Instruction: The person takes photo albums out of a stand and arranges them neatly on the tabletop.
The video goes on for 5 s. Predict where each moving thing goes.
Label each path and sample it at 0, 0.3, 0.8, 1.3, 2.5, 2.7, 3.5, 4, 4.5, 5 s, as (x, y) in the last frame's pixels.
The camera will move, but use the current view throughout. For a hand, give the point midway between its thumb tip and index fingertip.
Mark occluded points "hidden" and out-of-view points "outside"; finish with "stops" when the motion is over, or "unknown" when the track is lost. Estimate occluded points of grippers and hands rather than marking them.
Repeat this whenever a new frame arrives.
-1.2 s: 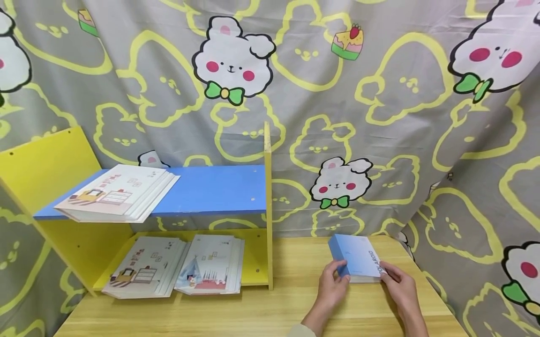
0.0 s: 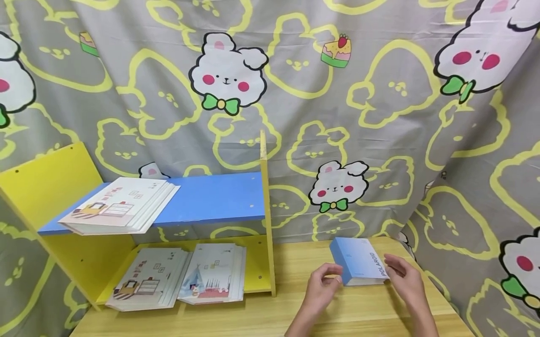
left hand: (344, 277) (338, 275) (333, 268) (330, 262) (324, 262) (323, 262) (315, 255) (310, 253) (306, 251) (294, 248)
right hand: (390, 264) (385, 262) (382, 257) (383, 250) (369, 244) (368, 243) (365, 241) stops

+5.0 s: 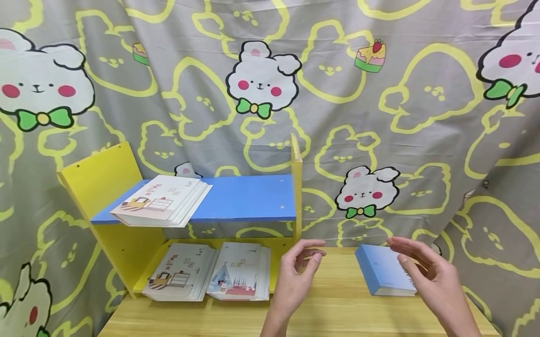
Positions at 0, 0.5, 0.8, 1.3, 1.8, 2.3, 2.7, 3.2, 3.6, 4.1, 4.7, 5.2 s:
left hand: (325, 250) (308, 247) (299, 245) (291, 248) (279, 253) (256, 253) (248, 250) (242, 250) (226, 254) (201, 255) (164, 256) (138, 251)
right hand: (397, 247) (390, 249) (385, 251) (374, 254) (368, 257) (353, 258) (337, 254) (315, 253) (297, 253) (275, 258) (252, 262) (231, 257)

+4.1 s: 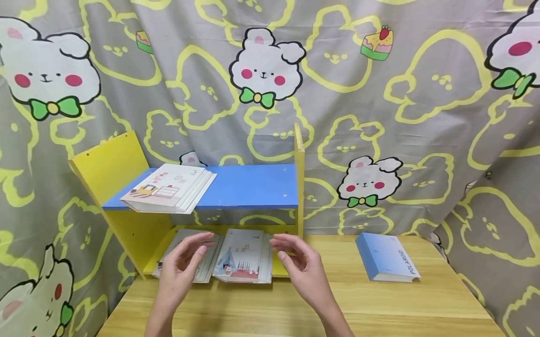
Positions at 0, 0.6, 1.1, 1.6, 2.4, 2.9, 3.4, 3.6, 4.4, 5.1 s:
left hand: (206, 242) (172, 242) (147, 238) (134, 228) (123, 215) (126, 212) (122, 207) (120, 203) (131, 197) (130, 200)
right hand: (276, 246) (255, 249) (235, 244) (217, 243) (203, 228) (197, 220) (190, 213) (188, 210) (187, 203) (185, 208)

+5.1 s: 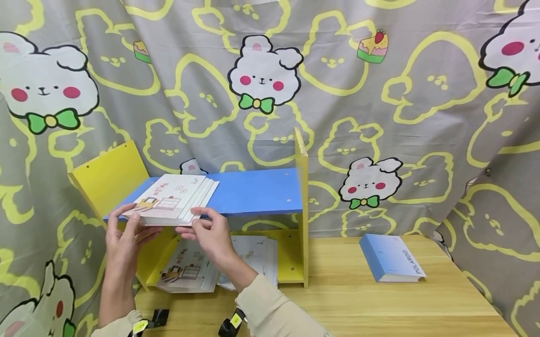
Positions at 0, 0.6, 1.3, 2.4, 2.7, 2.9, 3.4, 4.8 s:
white photo album with yellow armchair and dresser illustration: (171, 198) (168, 201) (165, 208) (163, 215) (163, 216) (163, 219) (166, 220) (189, 227)
left hand: (131, 210) (128, 222) (127, 236) (130, 250) (129, 252) (127, 254) (131, 254) (156, 255)
right hand: (188, 216) (191, 223) (187, 230) (191, 240) (193, 241) (193, 243) (198, 246) (222, 257)

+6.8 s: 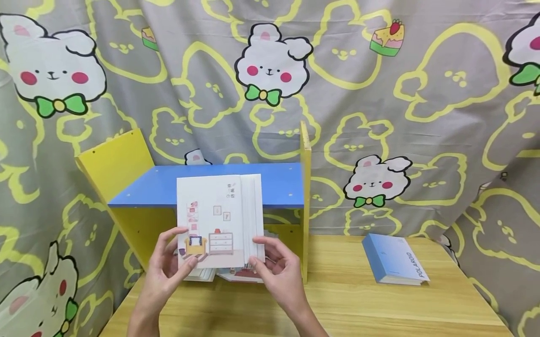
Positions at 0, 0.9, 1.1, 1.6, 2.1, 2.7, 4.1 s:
white photo album with yellow armchair and dresser illustration: (220, 221) (233, 218) (234, 218) (238, 217) (241, 216) (248, 215) (267, 209)
left hand: (189, 244) (201, 242) (203, 242) (208, 242) (212, 243) (218, 242) (238, 236)
right hand: (251, 252) (263, 248) (264, 248) (270, 247) (274, 247) (282, 246) (304, 242)

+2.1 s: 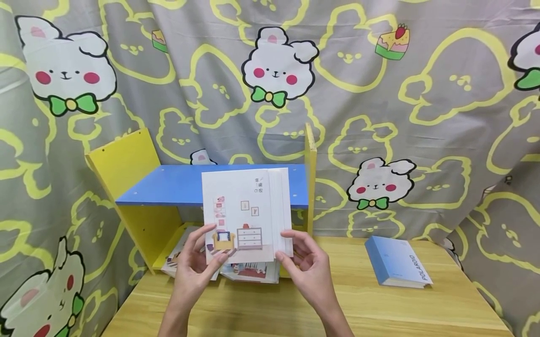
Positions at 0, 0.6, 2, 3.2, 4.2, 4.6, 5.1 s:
white photo album with yellow armchair and dresser illustration: (246, 215) (253, 214) (273, 208) (294, 205) (309, 204) (315, 204) (324, 204)
left hand: (217, 241) (224, 240) (244, 234) (265, 232) (279, 230) (285, 230) (295, 230)
right hand: (279, 246) (287, 245) (309, 242) (331, 239) (345, 238) (349, 237) (360, 238)

